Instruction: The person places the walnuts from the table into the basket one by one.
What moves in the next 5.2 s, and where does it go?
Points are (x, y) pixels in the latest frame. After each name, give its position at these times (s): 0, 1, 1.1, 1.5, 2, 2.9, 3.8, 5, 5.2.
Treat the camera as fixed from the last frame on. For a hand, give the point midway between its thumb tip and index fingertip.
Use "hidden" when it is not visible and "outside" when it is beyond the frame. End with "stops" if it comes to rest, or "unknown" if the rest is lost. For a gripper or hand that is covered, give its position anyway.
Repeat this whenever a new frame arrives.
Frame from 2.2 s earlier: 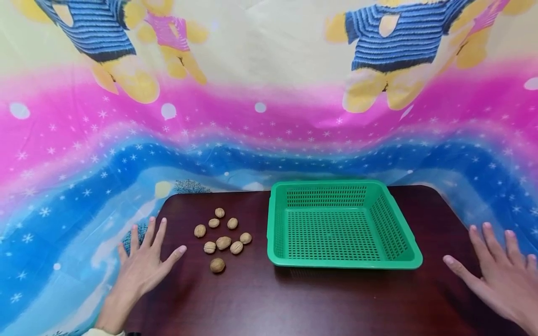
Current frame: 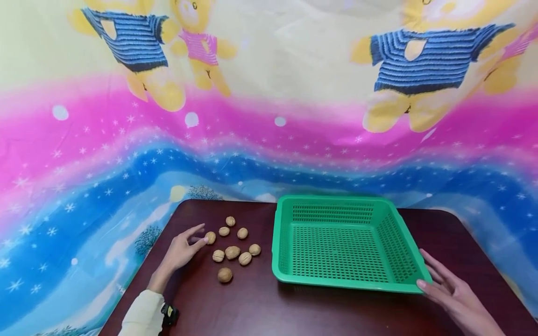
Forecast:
green plastic basket: (345, 245) (331, 239) stops
light brown walnut: (210, 238) (212, 241) (211, 240) (215, 238) (249, 221) (301, 226) (317, 246) (330, 266) (330, 266)
left hand: (208, 232) (212, 239) (212, 239) (217, 236) (250, 220) (304, 226) (321, 247) (301, 223) (273, 219)
right hand: (422, 263) (410, 249) stops

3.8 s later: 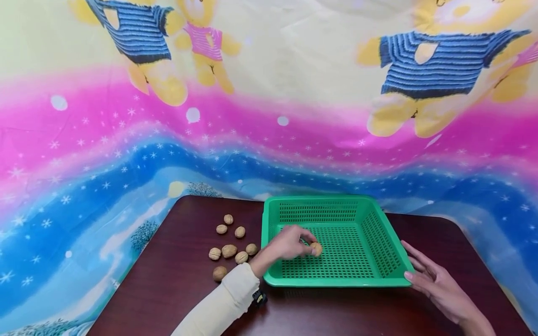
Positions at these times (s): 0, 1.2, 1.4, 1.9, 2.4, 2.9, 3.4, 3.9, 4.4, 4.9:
light brown walnut: (316, 249) (328, 270) stops
pale ridged walnut: (215, 253) (215, 253) (215, 253) (215, 253) (215, 253) (217, 254) (217, 255) (221, 239) (251, 216) (291, 215)
left hand: (320, 250) (301, 225) (272, 220) (224, 232) (218, 247) (219, 253) (217, 255) (220, 238) (252, 216) (291, 213)

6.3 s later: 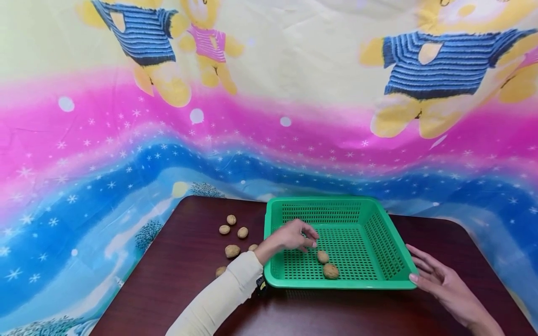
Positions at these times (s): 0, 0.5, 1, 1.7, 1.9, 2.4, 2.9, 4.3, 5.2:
oval brown walnut: (232, 251) (232, 251) (232, 251) (232, 251) (232, 251) (232, 251) (234, 251) (243, 232) (282, 212)
left hand: (321, 245) (321, 235) (300, 222) (254, 226) (244, 230) (234, 241) (235, 249) (244, 230) (283, 211)

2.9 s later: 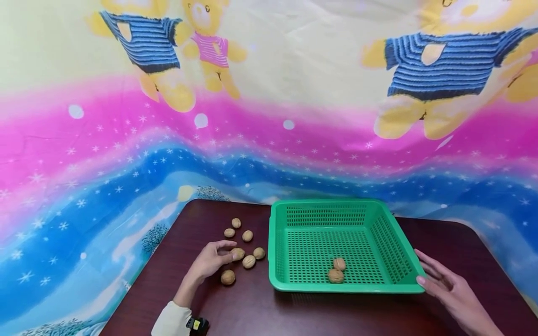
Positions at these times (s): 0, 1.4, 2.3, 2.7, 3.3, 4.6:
oval brown walnut: (238, 254) (247, 235) (285, 215) (307, 222) (323, 239) (322, 258)
left hand: (239, 252) (248, 233) (287, 213) (310, 221) (326, 239) (320, 229)

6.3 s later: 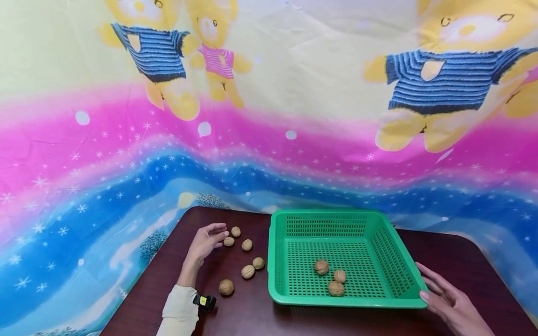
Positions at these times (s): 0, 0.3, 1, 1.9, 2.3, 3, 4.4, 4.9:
small pale walnut: (229, 242) (229, 242) (229, 243) (242, 228) (263, 225) (301, 232) (318, 256) (318, 256)
left hand: (229, 229) (230, 235) (231, 241) (244, 228) (266, 224) (304, 231) (319, 246) (320, 241)

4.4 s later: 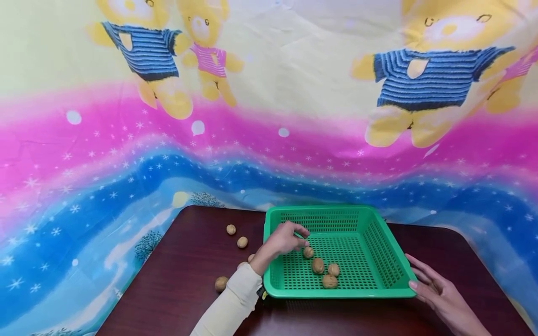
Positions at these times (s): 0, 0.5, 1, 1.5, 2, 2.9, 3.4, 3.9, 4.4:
round dark walnut: (221, 284) (221, 284) (221, 284) (221, 284) (221, 284) (224, 284) (226, 283) (241, 254) (266, 237)
left hand: (312, 241) (313, 236) (277, 225) (247, 240) (229, 260) (226, 280) (228, 280) (242, 250) (269, 234)

